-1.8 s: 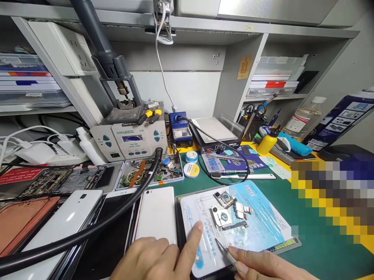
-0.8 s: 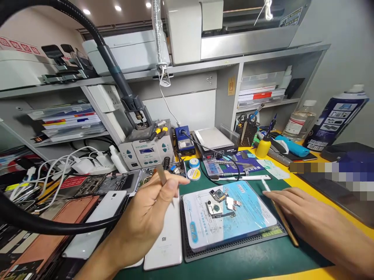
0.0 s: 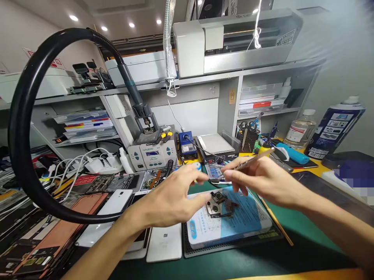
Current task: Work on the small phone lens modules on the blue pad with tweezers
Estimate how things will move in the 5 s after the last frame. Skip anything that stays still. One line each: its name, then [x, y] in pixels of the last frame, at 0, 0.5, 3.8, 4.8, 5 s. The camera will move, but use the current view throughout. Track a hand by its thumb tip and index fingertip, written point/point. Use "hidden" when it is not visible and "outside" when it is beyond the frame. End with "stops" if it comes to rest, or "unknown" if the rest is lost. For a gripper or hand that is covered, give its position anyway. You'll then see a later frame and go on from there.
metal tweezers with perforated handle: [248, 162] [253, 152] [234, 214] [233, 199] [233, 198]
large silver lens module with black flex cable: [214, 209] [214, 209] [202, 195] stops
left hand: [215, 196]/[214, 182] [204, 213]/[202, 206] [188, 209]/[188, 206] stops
right hand: [223, 173]/[225, 182] [232, 159]/[242, 175] [223, 219]/[211, 211] [206, 201]/[213, 212] [206, 199]/[212, 212]

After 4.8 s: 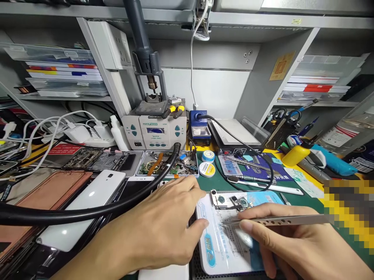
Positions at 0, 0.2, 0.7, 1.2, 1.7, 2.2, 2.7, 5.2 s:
left hand: [206, 220]/[206, 213] [206, 220]/[206, 212] [205, 220]/[204, 212] [205, 221]/[203, 215] [205, 218]/[202, 216] [205, 219]/[201, 217] [205, 218]/[201, 216] [205, 221]/[199, 218]
right hand: [235, 216]/[234, 225] [235, 213]/[232, 223] [234, 213]/[234, 225] [245, 220]/[244, 237] [235, 218]/[234, 222] [236, 219]/[235, 225] [234, 223]/[232, 225] [237, 223]/[237, 221]

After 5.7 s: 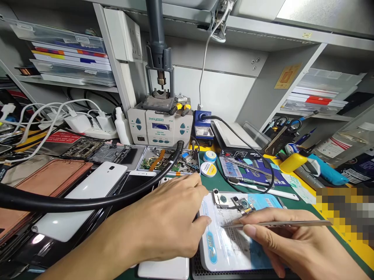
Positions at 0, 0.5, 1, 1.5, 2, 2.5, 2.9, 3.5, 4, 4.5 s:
left hand: [209, 217]/[206, 211] [209, 217]/[200, 216] [210, 218]/[205, 213] [208, 218]/[200, 215] [209, 218]/[202, 214] [209, 218]/[204, 214] [209, 215]/[205, 212] [209, 216]/[202, 215] stops

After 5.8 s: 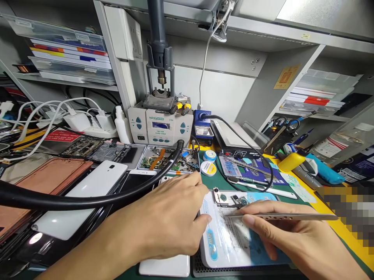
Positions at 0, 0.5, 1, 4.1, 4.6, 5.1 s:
metal tweezers with perforated handle: [280, 217] [279, 215] [279, 210] hidden hidden [364, 185]
left hand: [208, 217]/[201, 216] [206, 212]/[212, 202] [209, 192]/[202, 198] outside unknown
right hand: [240, 212]/[239, 217] [243, 211]/[238, 218] [250, 208]/[246, 215] unknown

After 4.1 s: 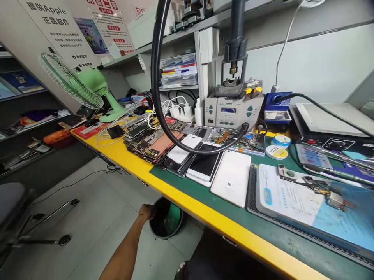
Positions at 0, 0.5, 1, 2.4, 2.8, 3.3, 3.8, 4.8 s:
large silver lens module with black flex cable: [290, 174] [290, 174] [290, 174] [272, 174] [273, 175] [283, 177] stops

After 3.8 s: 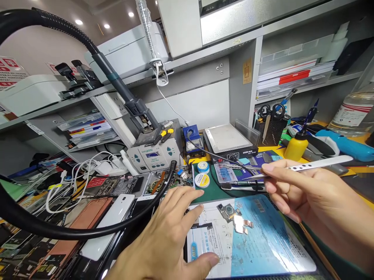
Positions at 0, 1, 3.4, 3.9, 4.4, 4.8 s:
metal tweezers with perforated handle: [298, 168] [298, 166] hidden [294, 166] [309, 169] [307, 164]
left hand: [208, 257]/[206, 211] [214, 274]/[207, 217] outside unknown

